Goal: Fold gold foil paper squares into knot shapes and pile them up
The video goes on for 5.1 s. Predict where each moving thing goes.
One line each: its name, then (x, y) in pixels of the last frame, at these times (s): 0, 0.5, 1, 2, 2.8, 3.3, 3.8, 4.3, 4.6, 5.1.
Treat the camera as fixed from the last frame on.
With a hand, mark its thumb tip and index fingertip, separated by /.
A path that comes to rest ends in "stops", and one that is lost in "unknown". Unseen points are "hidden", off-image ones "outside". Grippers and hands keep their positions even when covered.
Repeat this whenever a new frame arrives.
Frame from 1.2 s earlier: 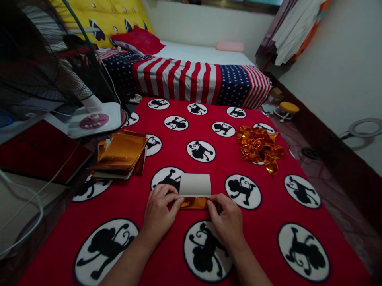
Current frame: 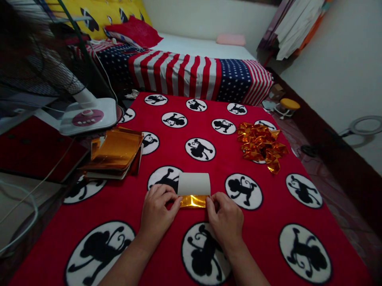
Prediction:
gold foil paper square with white back: (194, 191) (194, 191) (193, 191) (195, 190) (196, 192) (198, 191) (192, 193) (195, 192) (194, 191) (197, 183)
left hand: (179, 196)/(178, 202) (179, 196)/(177, 202) (178, 196)/(174, 199) (191, 197)/(189, 198) (185, 195)/(186, 190) (185, 198)/(187, 198) (185, 202)/(188, 198) (185, 202)/(187, 199) (185, 202)/(185, 199) (182, 192)/(171, 178)
right hand: (210, 198)/(212, 206) (210, 199)/(212, 207) (210, 199)/(212, 207) (210, 198)/(213, 203) (163, 215)/(178, 182) (168, 217)/(185, 178) (204, 215)/(206, 177) (210, 204)/(221, 186) (207, 204)/(216, 192) (205, 194)/(208, 194)

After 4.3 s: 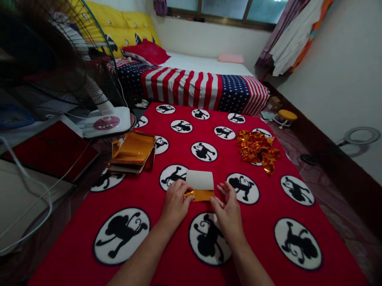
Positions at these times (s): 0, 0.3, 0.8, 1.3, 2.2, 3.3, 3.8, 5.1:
gold foil paper square with white back: (200, 186) (199, 186) (203, 177) (197, 168) (198, 170) (201, 173) stops
left hand: (191, 195)/(193, 192) (191, 195)/(191, 192) (189, 185)/(180, 173) (197, 173)/(194, 176) (191, 173)/(192, 183) (189, 180)/(191, 181) (191, 180)/(192, 180) (189, 198)/(194, 181)
right hand: (213, 195)/(223, 182) (211, 195)/(218, 187) (209, 186)/(211, 187) (206, 176)/(206, 177) (208, 177)/(205, 187) (196, 192)/(192, 175) (197, 200)/(201, 180) (174, 206)/(189, 178)

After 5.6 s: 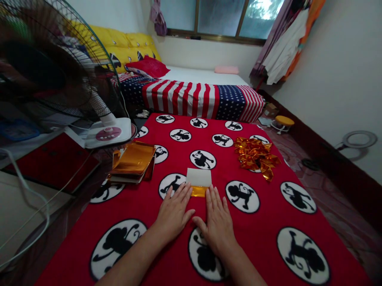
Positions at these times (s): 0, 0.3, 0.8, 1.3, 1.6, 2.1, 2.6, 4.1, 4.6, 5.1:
gold foil paper square with white back: (199, 183) (198, 183) (199, 183) (195, 187) (207, 181) (198, 191) (196, 192) stops
left hand: (193, 208)/(194, 189) (216, 218)/(213, 192) (185, 203)/(179, 182) (185, 203)/(181, 182) (183, 197)/(182, 184) (183, 189)/(177, 177) (188, 176)/(194, 170) (194, 179)/(199, 178) stops
right hand: (193, 215)/(207, 191) (202, 213)/(205, 191) (208, 194)/(212, 181) (201, 185)/(205, 178) (210, 183)/(219, 177) (206, 196)/(208, 191) (205, 199)/(211, 189) (204, 202)/(204, 197) stops

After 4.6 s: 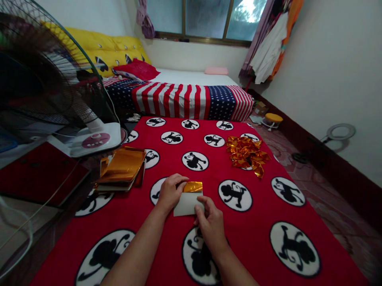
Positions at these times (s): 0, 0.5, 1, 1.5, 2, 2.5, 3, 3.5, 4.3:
left hand: (186, 182)/(191, 181) (186, 182)/(191, 180) (186, 182)/(191, 181) (186, 182)/(191, 180) (184, 181)/(189, 180) (185, 183)/(190, 181) (187, 188)/(190, 188) (182, 222)/(185, 201) (179, 209)/(181, 207)
right hand: (197, 205)/(197, 199) (197, 205)/(197, 199) (197, 206)/(197, 200) (197, 205)/(197, 200) (197, 204)/(197, 199) (203, 214)/(198, 194) (206, 210)/(194, 201) (205, 207)/(196, 201) (203, 205)/(198, 203)

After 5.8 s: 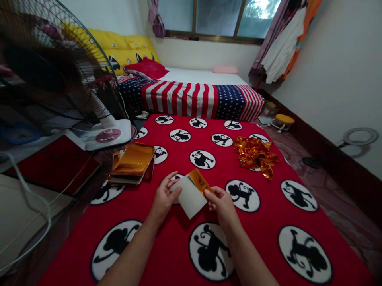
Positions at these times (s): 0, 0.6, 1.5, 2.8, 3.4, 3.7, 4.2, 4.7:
gold foil paper square with white back: (193, 193) (198, 188) (194, 184) (190, 199) (194, 203) (194, 201) (195, 199) (197, 197)
left hand: (182, 186)/(177, 173) (192, 196)/(190, 187) (187, 192)/(183, 178) (187, 191)/(187, 183) (191, 201)/(194, 189) (191, 198)/(192, 185) (192, 198)/(194, 188) (193, 195)/(194, 197)
right hand: (205, 190)/(208, 193) (217, 198)/(211, 198) (214, 194)/(215, 184) (214, 188)/(210, 184) (207, 193)/(207, 190) (201, 203)/(203, 190) (204, 196)/(202, 194) (206, 195)/(208, 195)

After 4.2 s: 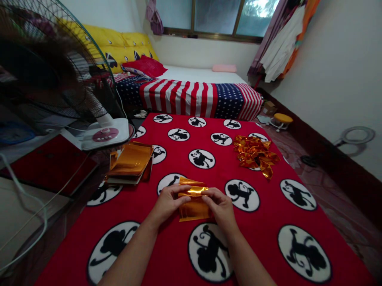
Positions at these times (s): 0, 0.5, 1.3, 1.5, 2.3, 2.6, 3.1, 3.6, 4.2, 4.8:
left hand: (191, 198)/(193, 188) (192, 195)/(193, 197) (191, 195)/(190, 188) (191, 194)/(189, 190) (191, 195)/(189, 192) (191, 195)/(189, 192) (190, 195)/(189, 190) (188, 193)/(190, 191) stops
right hand: (203, 196)/(202, 194) (206, 195)/(207, 195) (206, 194)/(211, 190) (206, 194)/(211, 191) (206, 194)/(210, 191) (206, 193)/(210, 192) (206, 193)/(210, 193) (207, 193)/(211, 193) (208, 193)/(211, 191) (210, 193)/(210, 194)

